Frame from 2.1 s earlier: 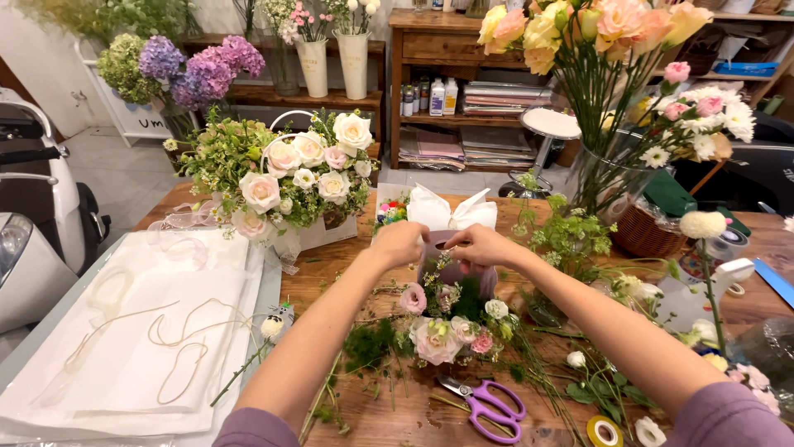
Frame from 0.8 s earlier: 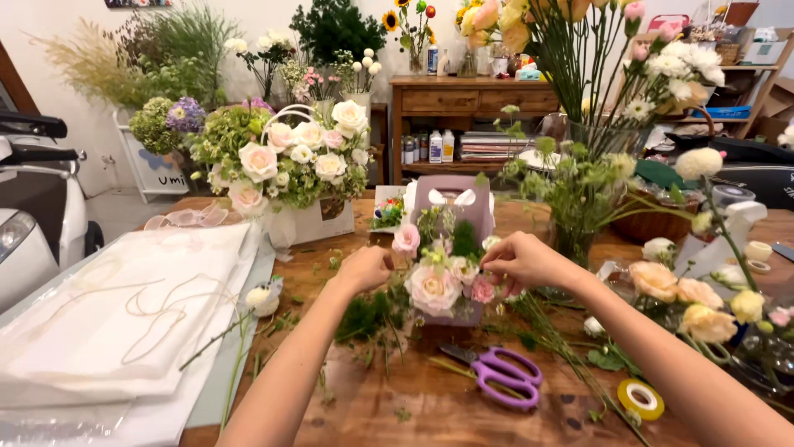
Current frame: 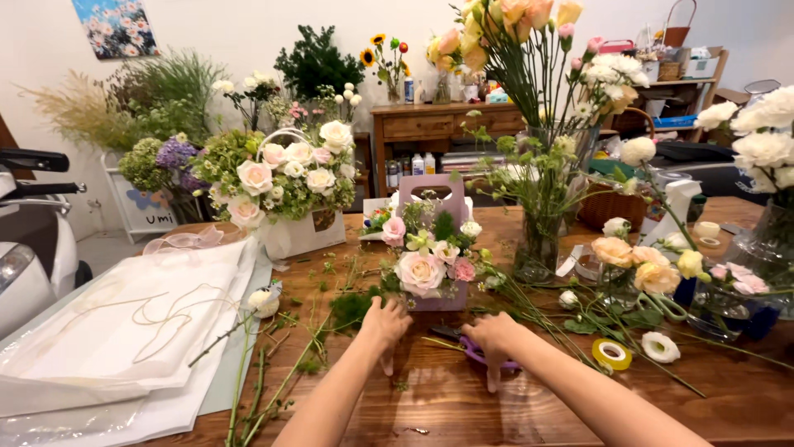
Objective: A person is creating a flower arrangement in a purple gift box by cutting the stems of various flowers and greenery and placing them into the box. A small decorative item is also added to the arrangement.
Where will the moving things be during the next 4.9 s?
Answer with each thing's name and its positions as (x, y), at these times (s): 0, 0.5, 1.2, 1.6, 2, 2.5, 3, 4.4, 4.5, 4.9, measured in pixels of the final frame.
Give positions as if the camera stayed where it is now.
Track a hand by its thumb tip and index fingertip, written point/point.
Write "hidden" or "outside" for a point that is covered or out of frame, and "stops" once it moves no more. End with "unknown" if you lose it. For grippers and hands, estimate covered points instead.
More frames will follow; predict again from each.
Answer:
left hand: (388, 379)/(411, 317) (395, 331)/(409, 323) (387, 376)/(404, 313) (389, 376)/(408, 316) (382, 356)/(406, 317) (395, 371)/(409, 310) (384, 353)/(408, 315) (381, 358)/(408, 318) stops
right hand: (493, 394)/(462, 330) (490, 392)/(464, 326) (486, 391)/(463, 327) (488, 390)/(465, 326) (489, 388)/(465, 325) (491, 388)/(467, 323) (495, 376)/(466, 327) stops

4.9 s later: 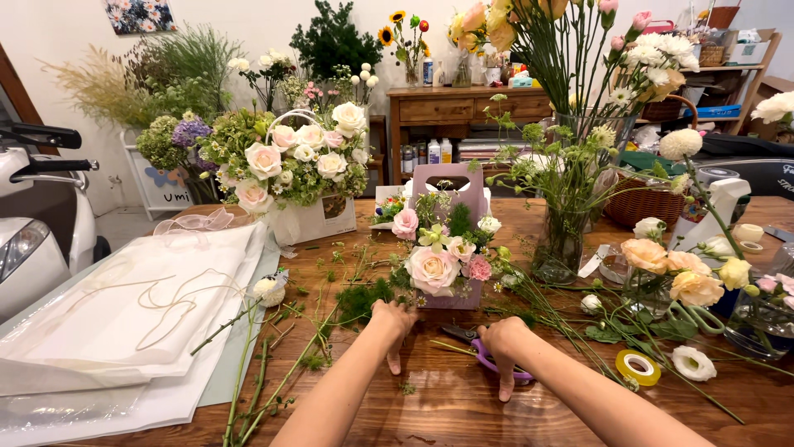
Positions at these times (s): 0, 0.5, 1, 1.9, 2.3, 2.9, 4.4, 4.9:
grey Totoro decorative pick: (278, 283) (278, 283) (278, 283) (278, 283) (278, 283) (270, 282) (210, 209) (385, 235)
left hand: (385, 358)/(417, 314) (383, 356)/(415, 315) (373, 337)/(371, 298) (223, 342)/(221, 334) (264, 315)/(264, 325) (279, 312)/(283, 313) (225, 263)/(220, 260) (405, 282)/(402, 278)
right hand: (513, 379)/(482, 331) (512, 380)/(483, 331) (506, 390)/(486, 336) (395, 369)/(390, 345) (374, 364)/(361, 358) (376, 388)/(366, 375) (466, 369)/(462, 351) (467, 380)/(468, 358)

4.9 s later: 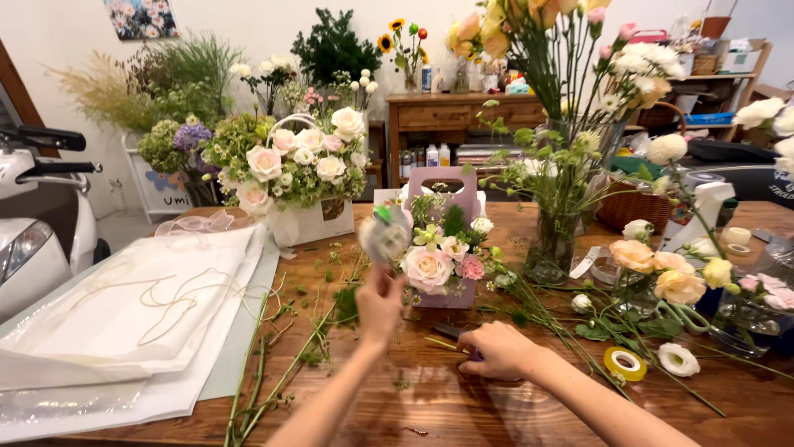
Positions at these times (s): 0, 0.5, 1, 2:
grey Totoro decorative pick: (386, 236) (459, 265) (448, 233) (431, 249)
left hand: (405, 278)/(402, 274) (482, 300)/(476, 309) (471, 279)/(470, 288) (440, 294)/(441, 296)
right hand: (462, 370)/(463, 350) (474, 333)/(473, 335) (467, 326)/(457, 315) (456, 335)/(459, 337)

